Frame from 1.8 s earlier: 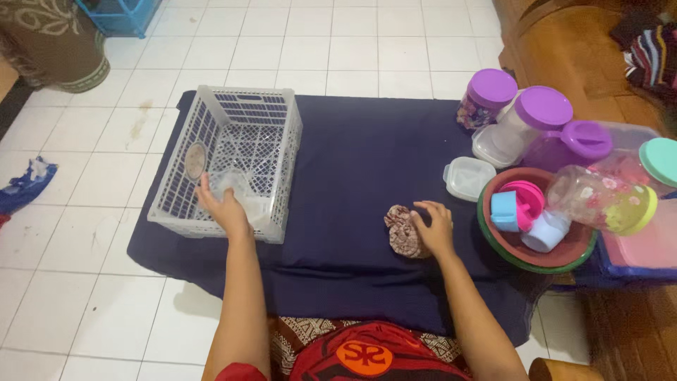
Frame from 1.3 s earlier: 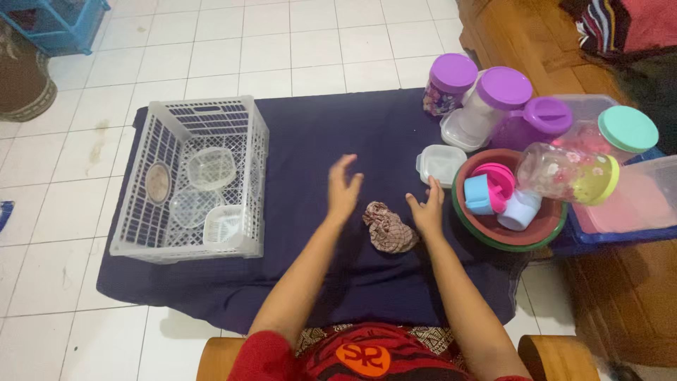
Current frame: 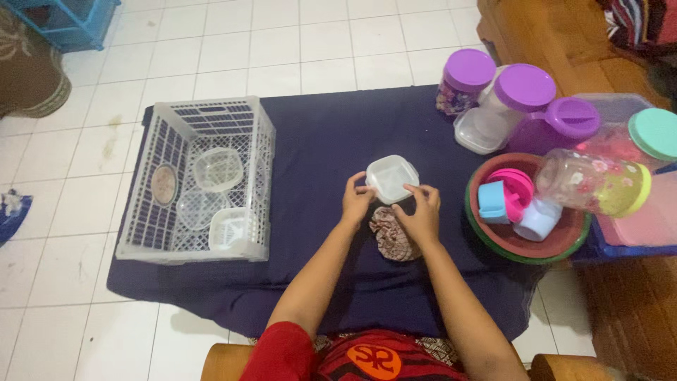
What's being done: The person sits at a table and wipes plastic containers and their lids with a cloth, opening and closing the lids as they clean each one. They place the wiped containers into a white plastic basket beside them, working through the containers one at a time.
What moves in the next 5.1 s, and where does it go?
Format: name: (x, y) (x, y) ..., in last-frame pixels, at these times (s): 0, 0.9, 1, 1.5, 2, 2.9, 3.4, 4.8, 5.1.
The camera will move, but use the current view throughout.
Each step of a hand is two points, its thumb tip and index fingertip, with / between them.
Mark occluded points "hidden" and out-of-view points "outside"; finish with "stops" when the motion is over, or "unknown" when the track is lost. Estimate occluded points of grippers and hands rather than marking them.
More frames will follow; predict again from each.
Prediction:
brown patterned cloth: (392, 236) (392, 236) (392, 236) (392, 236) (392, 236) (364, 216) (366, 216) (367, 210) (355, 229)
clear square lid: (391, 177) (349, 198) (347, 200) (373, 184) (348, 203) (361, 222) (363, 224) (360, 221) (367, 204)
clear square container with tabs: (391, 182) (343, 208) (343, 209) (344, 210) (338, 208) stops
left hand: (374, 191)/(365, 175) (332, 216)/(328, 199) (332, 215)/(327, 199) (341, 209)/(324, 190) (334, 213)/(329, 201) (354, 228)/(351, 206) (358, 230)/(353, 209) (345, 222)/(352, 208) (336, 214)/(345, 204)
right hand: (395, 209)/(407, 186) (345, 228)/(340, 201) (348, 222)/(345, 197) (400, 181)/(393, 168) (379, 218)/(389, 200) (369, 212)/(364, 197) (370, 208)/(364, 192) (364, 202)/(367, 188) (352, 226)/(351, 212)

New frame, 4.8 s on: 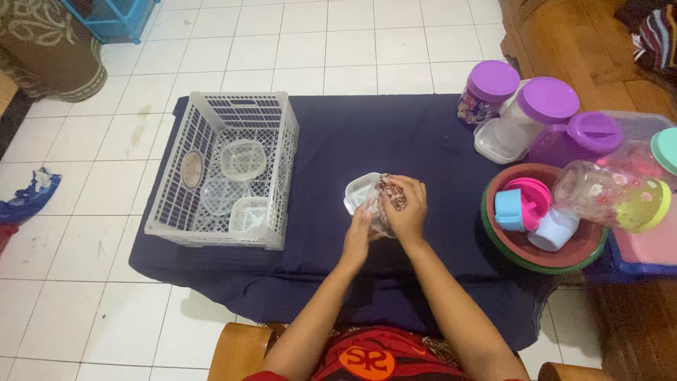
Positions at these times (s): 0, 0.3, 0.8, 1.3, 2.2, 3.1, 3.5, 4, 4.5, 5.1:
brown patterned cloth: (392, 196) (380, 213) (382, 217) (381, 216) (407, 194) (390, 197) (370, 208) (378, 206) (378, 201) (367, 206)
clear square lid: (379, 213) (387, 197) (380, 197) (378, 192) (364, 188) (375, 206) (365, 209) stops
left hand: (364, 214)/(370, 202) (356, 205)/(364, 198) (355, 206)/(361, 194) (353, 202)/(359, 192) (344, 196)/(347, 187) (357, 195)/(366, 181) (347, 195)/(371, 186) (358, 197)/(374, 190) (351, 199)/(372, 193) (348, 199)/(373, 188)
right hand: (385, 195)/(389, 180) (371, 217)/(372, 202) (371, 219)/(371, 205) (370, 218)/(368, 204) (413, 180)/(414, 172) (382, 189)/(384, 183) (365, 199)/(365, 189) (370, 200)/(372, 189) (371, 196)/(371, 183) (364, 198)/(363, 187)

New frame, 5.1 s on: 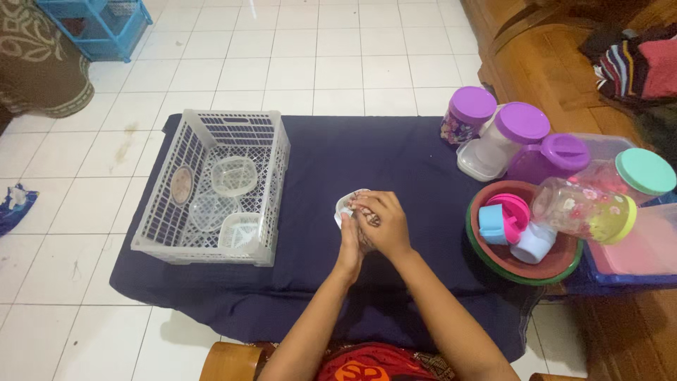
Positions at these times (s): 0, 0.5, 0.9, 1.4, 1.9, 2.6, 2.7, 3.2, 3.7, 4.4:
brown patterned cloth: (367, 217) (367, 217) (369, 216) (362, 216) (365, 213) (383, 232) (379, 236) (378, 231) (371, 227) (358, 225)
clear square lid: (360, 221) (365, 211) (359, 218) (356, 223) (361, 221) (354, 203) (352, 204) (347, 198) (361, 219) (369, 213)
left hand: (341, 213)/(365, 203) (342, 211)/(359, 196) (362, 220)/(355, 201) (359, 229)/(356, 207) (365, 225)/(357, 204) (349, 212)/(338, 194) (346, 211)/(335, 193) (341, 207)/(331, 190) (348, 212)/(355, 201) (336, 212)/(361, 206)
right hand: (358, 212)/(356, 202) (362, 212)/(360, 203) (362, 212)/(360, 202) (353, 212)/(356, 206) (358, 203)/(361, 198) (384, 216)/(389, 206) (380, 221)/(386, 210) (375, 221)/(379, 205) (366, 220)/(361, 205) (352, 228)/(347, 213)

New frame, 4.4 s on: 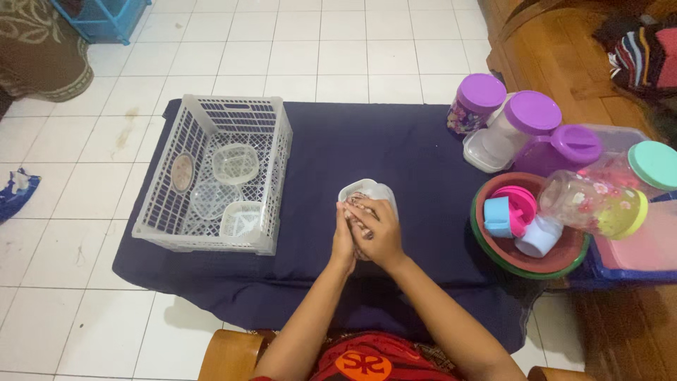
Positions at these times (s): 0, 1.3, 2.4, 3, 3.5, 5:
brown patterned cloth: (361, 218) (392, 213) (399, 206) (395, 213) (397, 223) (405, 243)
clear square lid: (372, 205) (359, 198) (371, 217) (374, 224) (371, 228) (242, 219)
left hand: (339, 204)/(364, 199) (338, 203)/(348, 186) (365, 214)/(370, 201) (374, 222)/(375, 207) (367, 223)/(371, 210) (375, 225)/(373, 215)
right hand: (354, 220)/(350, 205) (389, 205)/(396, 198) (394, 193)/(396, 183) (385, 195)/(387, 189) (392, 203)/(393, 197) (399, 231)/(403, 223)

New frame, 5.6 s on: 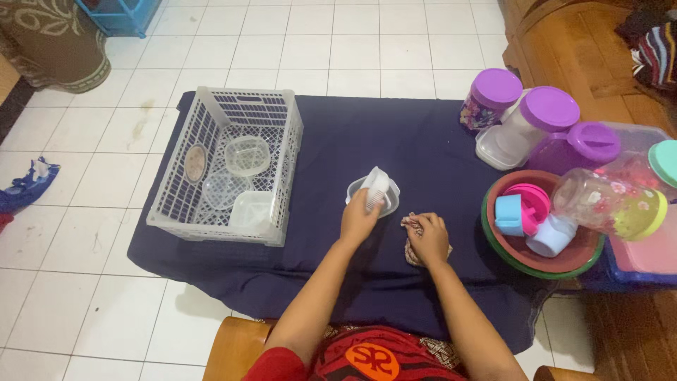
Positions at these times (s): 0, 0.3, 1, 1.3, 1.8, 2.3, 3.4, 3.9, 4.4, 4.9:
brown patterned cloth: (414, 239) (413, 221) (385, 220) (388, 222) (382, 226) (377, 236) (380, 235) (385, 233) (388, 230) (398, 229)
white slotted strainer insert: (376, 187) (368, 197) (374, 215) (374, 214) (371, 214) (369, 214) (367, 212) (372, 223) (373, 222) (376, 206)
left hand: (383, 201)/(371, 190) (367, 194)/(370, 186) (362, 201)/(380, 198) (357, 200)/(381, 195) (351, 197)/(378, 193) (349, 200)/(375, 195) (357, 199)/(372, 197) (372, 209)/(380, 206) (374, 205)/(381, 204) (359, 198)/(371, 199)
right hand: (409, 226)/(410, 220) (415, 201)/(419, 192) (376, 209)/(375, 200) (379, 201)/(377, 191) (376, 206)/(373, 197) (372, 216)/(369, 208) (381, 216)/(378, 200) (382, 206)/(381, 201) (384, 200)/(382, 195) (403, 191)/(392, 189)

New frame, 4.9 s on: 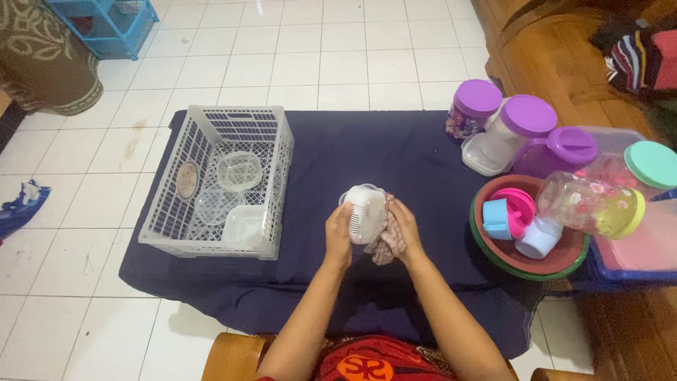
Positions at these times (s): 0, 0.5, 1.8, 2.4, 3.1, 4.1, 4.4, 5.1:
brown patterned cloth: (388, 236) (409, 234) (387, 222) (386, 223) (395, 223) (383, 230) (398, 245) (367, 226)
white slotted strainer insert: (365, 214) (382, 230) (374, 220) (370, 220) (378, 217) (364, 207) (374, 215) (389, 221)
left hand: (348, 207)/(360, 207) (379, 240)/(379, 223) (374, 230)/(377, 214) (369, 223)/(375, 213) (371, 227)/(379, 220) (345, 212)/(356, 199) (350, 219)/(363, 206) (377, 232)/(373, 213)
right hand: (391, 198)/(381, 197) (390, 205)/(390, 203) (372, 216)/(377, 216) (378, 204)/(384, 206) (395, 186)/(396, 191) (384, 205)/(386, 196) (402, 194)/(392, 196) (359, 225)/(366, 214)

